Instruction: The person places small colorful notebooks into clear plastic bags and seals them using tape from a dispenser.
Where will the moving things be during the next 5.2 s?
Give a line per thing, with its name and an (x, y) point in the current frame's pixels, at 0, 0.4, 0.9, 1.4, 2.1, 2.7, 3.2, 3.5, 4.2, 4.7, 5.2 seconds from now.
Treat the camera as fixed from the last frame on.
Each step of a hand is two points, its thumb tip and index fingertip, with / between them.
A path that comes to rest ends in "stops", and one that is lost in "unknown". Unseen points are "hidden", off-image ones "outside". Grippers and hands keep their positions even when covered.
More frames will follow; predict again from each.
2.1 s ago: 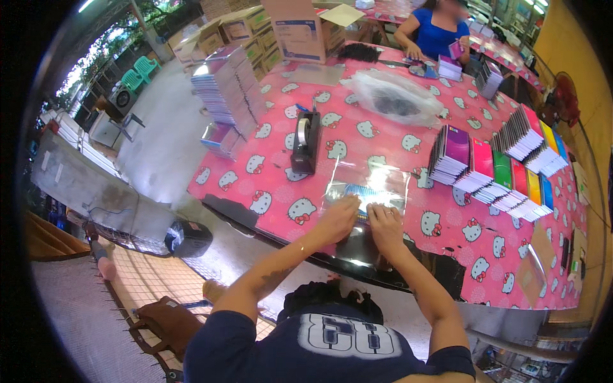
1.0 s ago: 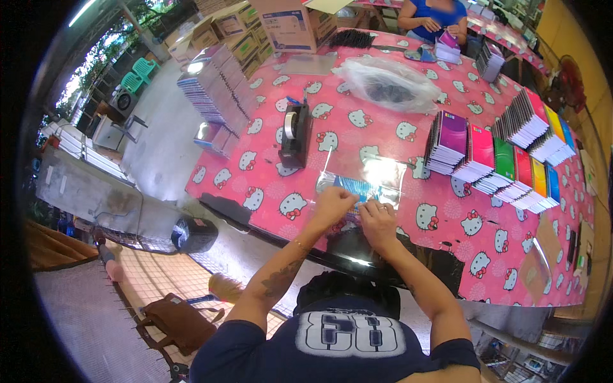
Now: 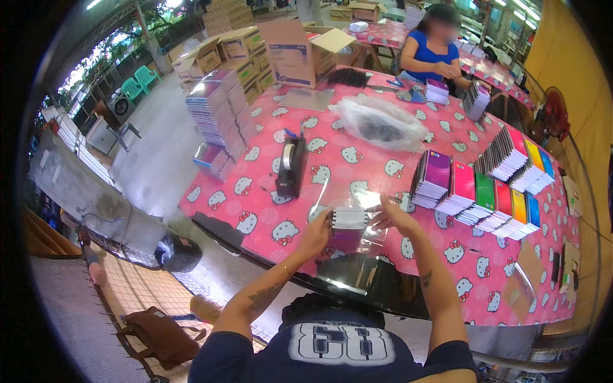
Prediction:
left hand: (330, 224)/(332, 210) (282, 180)/(282, 179) (299, 202)/(302, 196) (334, 212)/(338, 207) (336, 215)/(341, 199) (342, 220)/(348, 206) (296, 175)/(288, 171) (281, 184)/(282, 185) (339, 209)/(341, 209) (351, 233)/(347, 210) (343, 229)/(341, 211)
right hand: (378, 198)/(369, 213) (354, 223)/(355, 211) (331, 225)/(338, 210) (361, 229)/(376, 209) (360, 204)/(356, 194) (351, 225)/(353, 209) (358, 215)/(368, 200) (356, 216)/(365, 200) (347, 217)/(356, 199) (345, 243)/(331, 243) (351, 246)/(362, 220)

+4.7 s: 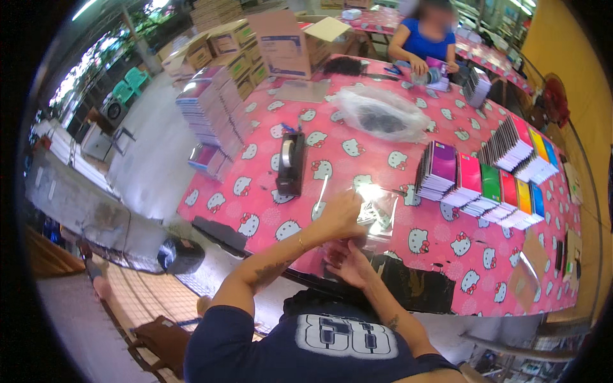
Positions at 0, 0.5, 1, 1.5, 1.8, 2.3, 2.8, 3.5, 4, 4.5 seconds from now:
plastic-wrapped notebook bundle: (356, 233) (363, 233) (348, 235) (345, 236) (351, 234) (356, 234) (366, 234) (360, 233) (359, 246) (362, 237)
left hand: (361, 231)/(355, 206) (353, 227)/(350, 209) (286, 183)/(289, 186) (347, 218)/(352, 211) (340, 217)/(345, 212) (364, 229)/(375, 219) (363, 247)/(368, 222) (351, 220)/(356, 207) (350, 236)/(353, 226) (357, 217)/(354, 208)
right hand: (354, 240)/(340, 240) (362, 244)/(371, 216) (353, 239)/(358, 226) (343, 230)/(350, 219) (383, 220)/(400, 202) (357, 254)/(355, 233) (371, 203)/(372, 193) (366, 221)/(364, 212) (362, 240)/(364, 229) (366, 228)/(372, 210)

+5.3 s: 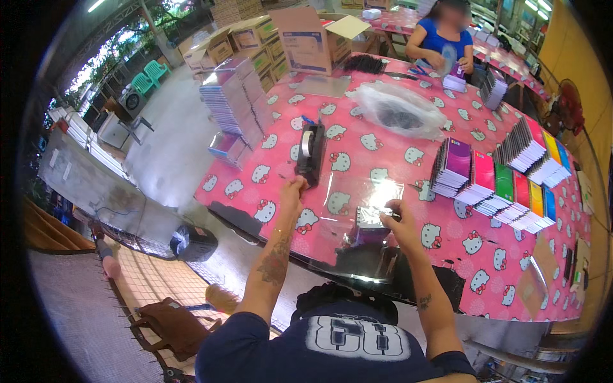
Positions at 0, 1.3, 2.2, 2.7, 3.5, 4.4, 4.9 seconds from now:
plastic-wrapped notebook bundle: (373, 224) (230, 148) (219, 140) (235, 138) stops
blue spiral notebook: hidden hidden hidden (554, 178) (566, 212) (499, 275) hidden
blue spiral notebook: hidden hidden hidden hidden hidden (597, 254) (576, 278)
left hand: (299, 174)/(298, 173) (223, 150)/(216, 152) (212, 140)/(215, 142) (269, 134)/(254, 129) (533, 220)/(540, 201) (528, 254)/(538, 247) (500, 202)/(507, 188)
right hand: (382, 216)/(386, 205) (410, 228)/(408, 222) (432, 268)/(432, 265) (479, 245)/(450, 214) (552, 225)/(559, 210) (494, 283)/(501, 273) (519, 208)/(522, 194)

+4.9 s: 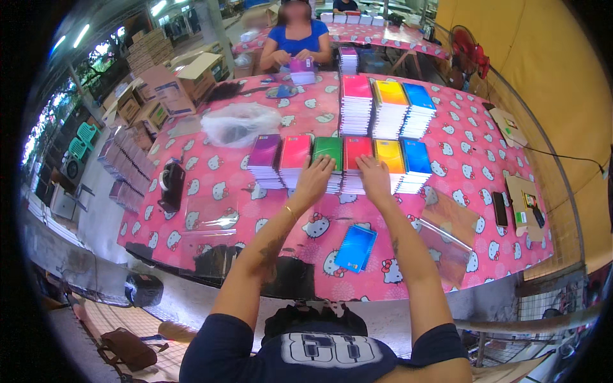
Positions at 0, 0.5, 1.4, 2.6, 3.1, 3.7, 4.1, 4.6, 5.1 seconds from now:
stack of assorted notebooks: hidden hidden hidden hidden (355, 252) (348, 254) (354, 258) (330, 251) (271, 267)
red spiral notebook: (358, 153) (367, 174) hidden hidden hidden hidden hidden hidden hidden
green spiral notebook: (328, 153) (299, 152) (339, 250) hidden hidden hidden hidden hidden hidden
yellow spiral notebook: (389, 156) (389, 156) (356, 244) (375, 240) (373, 241) (368, 240) (373, 242) hidden hidden
pink spiral notebook: (295, 151) (295, 151) (284, 156) (351, 262) hidden hidden hidden hidden hidden
green spiral notebook: hidden (318, 156) (318, 156) (357, 230) (364, 230) (354, 229) hidden hidden hidden
pink spiral notebook: hidden hidden hidden (309, 177) (351, 249) (346, 252) (349, 267) (332, 280) hidden
purple spiral notebook: (264, 150) (264, 150) (264, 150) (264, 150) (264, 150) (252, 154) (351, 253) (332, 245) hidden
left hand: (327, 177)/(329, 159) (288, 172)/(291, 153) (291, 173)/(295, 155) (301, 208)/(307, 192) (353, 275)/(356, 254) (248, 156)/(241, 163) (352, 245)/(365, 242) (312, 263)/(313, 247) (273, 281)/(271, 248)
right hand: (362, 173)/(358, 158) (377, 207)/(371, 191) (356, 260)/(355, 247) (359, 252)/(354, 238) (370, 252)/(377, 244) (365, 252)/(371, 245) (380, 245)/(370, 245) (338, 240)/(340, 239) (269, 280)/(298, 248)

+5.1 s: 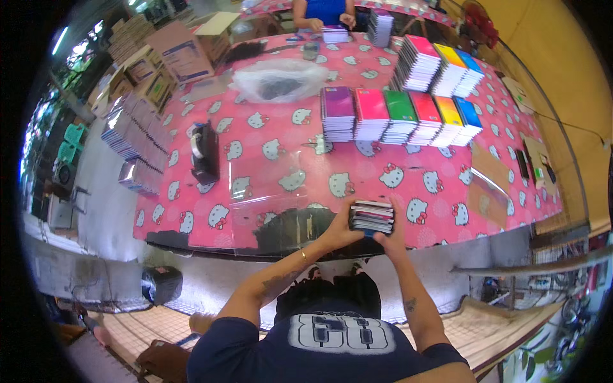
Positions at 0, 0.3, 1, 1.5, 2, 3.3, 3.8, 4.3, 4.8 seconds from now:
stack of assorted notebooks: (372, 218) (371, 219) (377, 222) (261, 195) (275, 182) stops
clear plastic wrapping sheet: (268, 196) (268, 196) (268, 196) (268, 196) (268, 196) (267, 190) (269, 186) (266, 180) (266, 174)
left hand: (367, 235)/(361, 200) (368, 237)/(360, 200) (381, 240)/(379, 198) (251, 188)/(252, 196) (265, 170)/(258, 187) (251, 234)/(251, 229) (252, 228)/(253, 223) (244, 198)/(248, 196) (247, 178)/(248, 179)
right hand: (377, 232)/(392, 196) (361, 236)/(386, 201) (359, 231)/(375, 205) (307, 206)/(309, 179) (302, 204)/(304, 173) (299, 223)/(298, 218) (298, 222)/(298, 217) (305, 188)/(307, 183) (271, 209)/(271, 190)

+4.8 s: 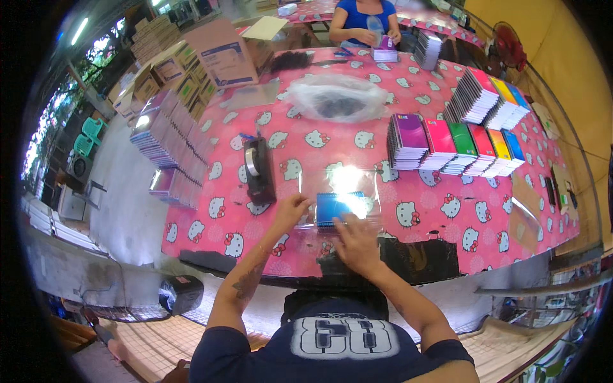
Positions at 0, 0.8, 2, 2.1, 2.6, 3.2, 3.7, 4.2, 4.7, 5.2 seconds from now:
left hand: (311, 202)/(310, 202) (331, 177)/(330, 172) (337, 219)/(339, 204) (337, 218)/(339, 203) (268, 204)/(261, 195) (258, 201)/(254, 203) (337, 213)/(332, 209) (328, 212)/(317, 202) (334, 224)/(334, 210) (252, 187)/(245, 182)
right hand: (341, 238)/(343, 217) (326, 241)/(328, 219) (350, 223)/(352, 202) (350, 226)/(348, 207) (354, 227)/(349, 210) (353, 228)/(350, 211) (348, 229)/(347, 213) (345, 232)/(345, 213) (347, 179)/(343, 183) (355, 216)/(353, 198)

